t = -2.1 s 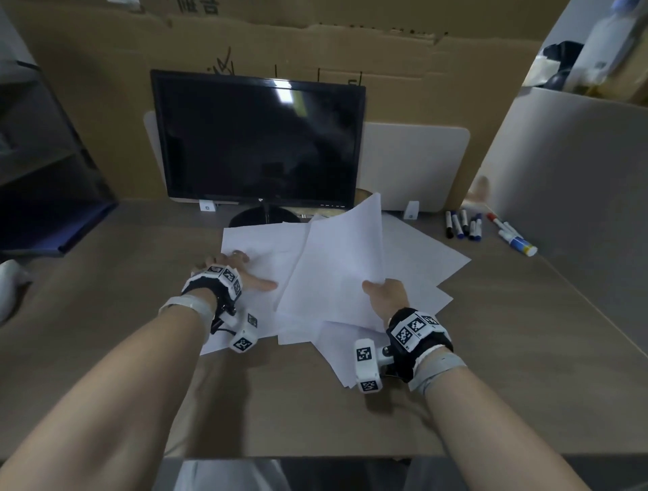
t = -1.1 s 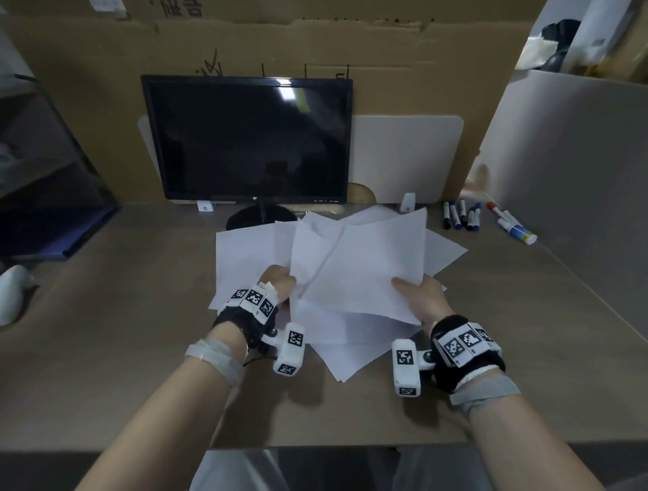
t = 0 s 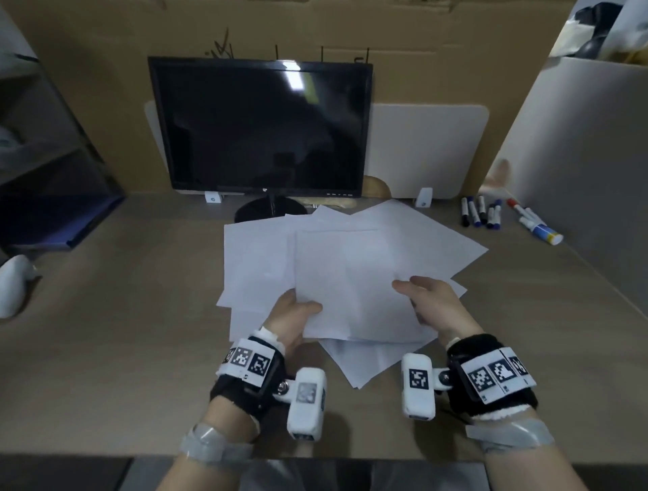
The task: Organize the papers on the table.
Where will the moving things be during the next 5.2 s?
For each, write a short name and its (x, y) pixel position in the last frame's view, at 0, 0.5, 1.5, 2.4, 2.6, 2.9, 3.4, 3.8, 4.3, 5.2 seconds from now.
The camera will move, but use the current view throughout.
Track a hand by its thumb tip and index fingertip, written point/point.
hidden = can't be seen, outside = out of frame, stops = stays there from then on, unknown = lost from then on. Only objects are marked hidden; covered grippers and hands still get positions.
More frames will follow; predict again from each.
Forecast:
stack of white paper sheets: (352, 283) (352, 278) (327, 263) (305, 259) (307, 257) (309, 257) (354, 248) (373, 276) (356, 287) (366, 247)
fanned bunch of white sheets: (390, 299) (390, 299) (396, 289) (419, 277) (459, 263) (508, 253) (602, 234) (605, 207) (439, 230) (404, 251)
left hand: (319, 310)/(323, 297) (314, 301)/(311, 286) (312, 289)/(303, 275) (289, 288)/(281, 276) (290, 289)/(281, 276) (289, 290)/(281, 277) (334, 282)/(326, 265) (339, 302)/(337, 289) (338, 283)/(319, 273) (302, 265)/(314, 261)
right hand: (394, 279)/(410, 275) (390, 278)/(403, 273) (413, 284)/(442, 279) (442, 289)/(440, 284) (478, 277)/(481, 282) (514, 277)/(518, 281) (565, 271)/(582, 262) (571, 249)/(586, 239) (459, 255)/(469, 248) (443, 257)/(448, 252)

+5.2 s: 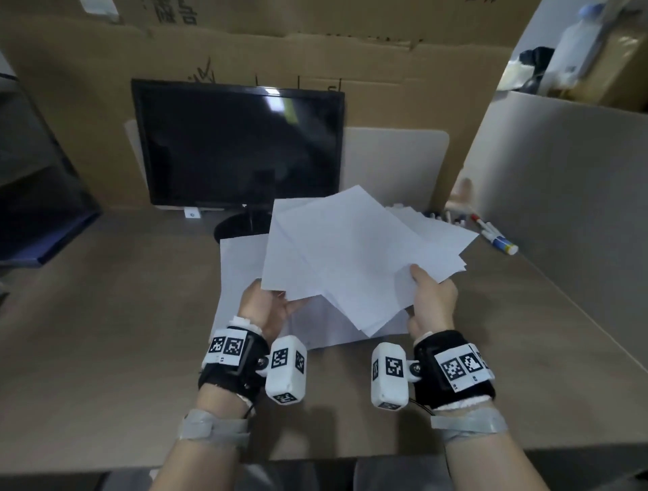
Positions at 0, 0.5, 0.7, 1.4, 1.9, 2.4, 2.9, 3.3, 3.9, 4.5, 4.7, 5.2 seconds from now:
stack of white paper sheets: (339, 258) (342, 273) (341, 276) (337, 275) (331, 272) (315, 267) (309, 283) (324, 248) (319, 267) (321, 265) (326, 266) (312, 264)
fanned bunch of white sheets: (364, 255) (356, 273) (355, 283) hidden hidden hidden hidden hidden hidden hidden hidden hidden
left hand: (280, 276)/(291, 272) (288, 292)/(293, 293) (294, 302)/(296, 298) (288, 298)/(290, 295) (291, 292)/(289, 295) (281, 308)/(279, 299) (281, 305)/(248, 277) (279, 287)/(265, 277) (268, 279)/(265, 288) (283, 290)/(281, 285) (281, 291)/(284, 292) (287, 296)/(287, 295)
right hand: (408, 266)/(413, 261) (395, 283)/(430, 275) (397, 290)/(413, 275) (397, 296)/(403, 291) (395, 281)/(393, 283) (446, 257)/(445, 243) (381, 235)/(372, 222) (375, 234)/(368, 225) (364, 267)/(366, 276) (372, 280)/(373, 285) (386, 278)/(385, 279) (380, 299)/(387, 298)

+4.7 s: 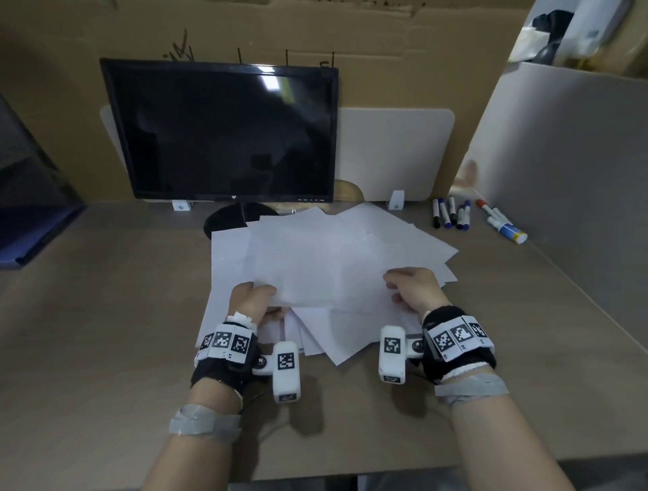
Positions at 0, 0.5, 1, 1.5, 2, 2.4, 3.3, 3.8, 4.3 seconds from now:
stack of white paper sheets: (322, 263) (306, 262) (299, 266) (323, 280) (332, 278) (325, 273) (308, 260) (305, 273) (327, 270)
left hand: (275, 292)/(277, 292) (280, 298)/(281, 296) (261, 300)/(259, 291) (267, 304)/(260, 279) (276, 302)/(261, 298) (276, 294)/(268, 296) (273, 294)/(265, 295) (290, 298)/(281, 291) (270, 281)/(273, 288)
right hand: (387, 275)/(385, 276) (379, 300)/(387, 297) (457, 284)/(467, 267) (426, 280)/(421, 267) (409, 279)/(430, 269) (405, 287)/(409, 277) (458, 276)/(440, 276) (380, 270)/(375, 270) (348, 265)/(346, 301)

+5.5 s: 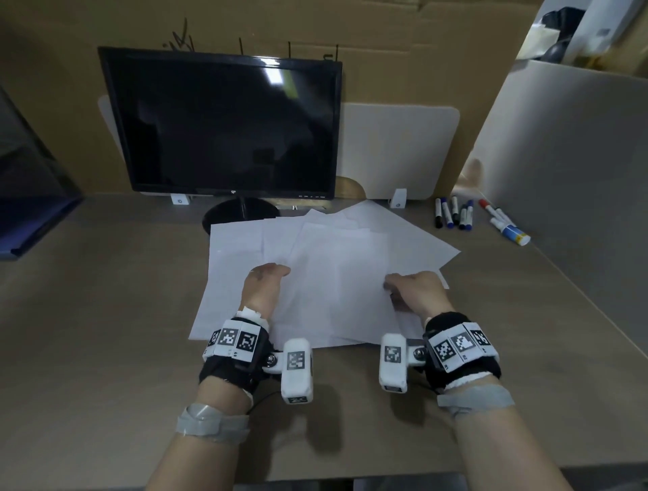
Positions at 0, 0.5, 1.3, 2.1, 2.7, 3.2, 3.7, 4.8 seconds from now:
stack of white paper sheets: (332, 283) (321, 281) (311, 282) (346, 205) (332, 223) (319, 235) (326, 233) (390, 269)
left hand: (286, 269)/(286, 272) (277, 267)/(267, 279) (276, 264)/(270, 273) (298, 244)/(299, 228) (289, 236)/(279, 219) (272, 261)/(271, 248) (271, 255)/(262, 244) (254, 295)/(250, 286)
right hand: (387, 279)/(389, 295) (371, 273)/(374, 290) (338, 288)/(353, 273) (386, 261)/(390, 237) (371, 246)/(379, 232) (360, 257)/(364, 244) (359, 260)/(353, 255) (421, 284)/(418, 292)

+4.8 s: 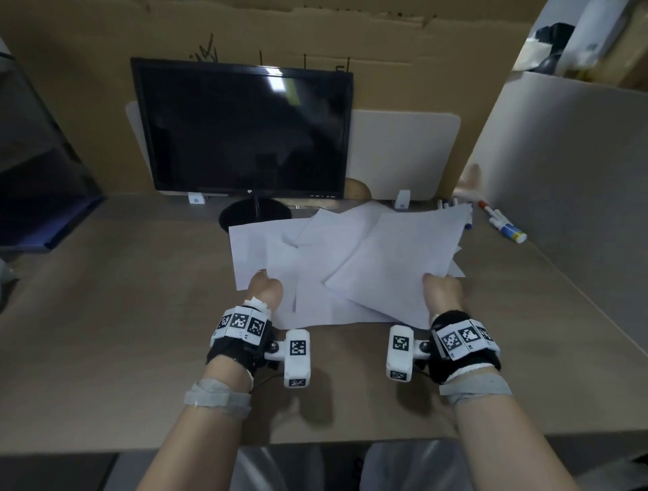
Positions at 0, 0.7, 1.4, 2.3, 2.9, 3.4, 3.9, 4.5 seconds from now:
stack of white paper sheets: (397, 261) (408, 262) (406, 242) (379, 254) (378, 252) (395, 179) (365, 204) (377, 220)
left hand: (271, 285)/(267, 278) (285, 289)/(285, 291) (325, 270)/(325, 272) (339, 278)/(331, 276) (324, 285)/(317, 289) (300, 230)/(248, 211) (304, 203)/(280, 188) (320, 213)/(310, 211)
right hand: (426, 274)/(422, 283) (432, 280)/(429, 277) (394, 262)/(389, 265) (390, 272)/(389, 277) (406, 284)/(410, 260) (420, 233)/(438, 207) (415, 239)/(421, 220) (430, 233)/(437, 221)

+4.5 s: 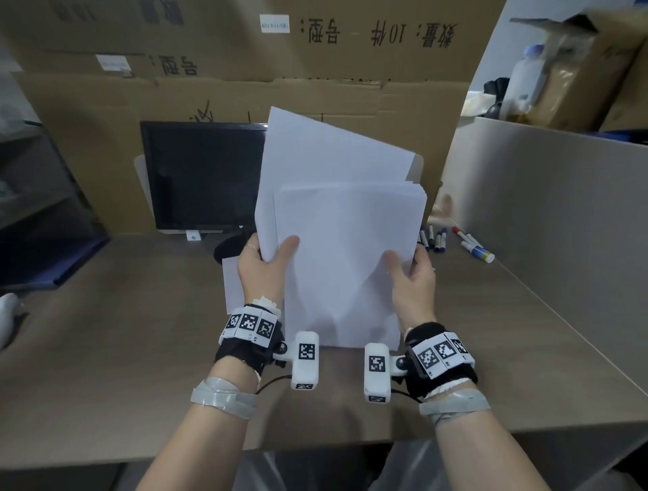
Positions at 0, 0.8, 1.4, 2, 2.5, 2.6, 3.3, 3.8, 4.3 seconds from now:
stack of white paper sheets: (342, 243) (346, 250) (351, 259) (353, 255) (329, 262) (339, 264) (335, 250) (363, 268) (317, 277)
left hand: (294, 239)/(286, 238) (276, 267)/(277, 267) (289, 265)/(295, 275) (284, 235)/(290, 231) (284, 253)/(282, 251) (289, 269)/(287, 268) (309, 276)/(307, 278) (284, 270)/(279, 278) (285, 257)/(283, 280)
right hand: (388, 252)/(393, 242) (397, 273)/(396, 259) (399, 271)/(399, 267) (391, 245)/(390, 242) (359, 260)/(364, 256) (350, 280)/(355, 275) (350, 288)/(354, 289) (373, 288)/(376, 290) (337, 283)/(342, 286)

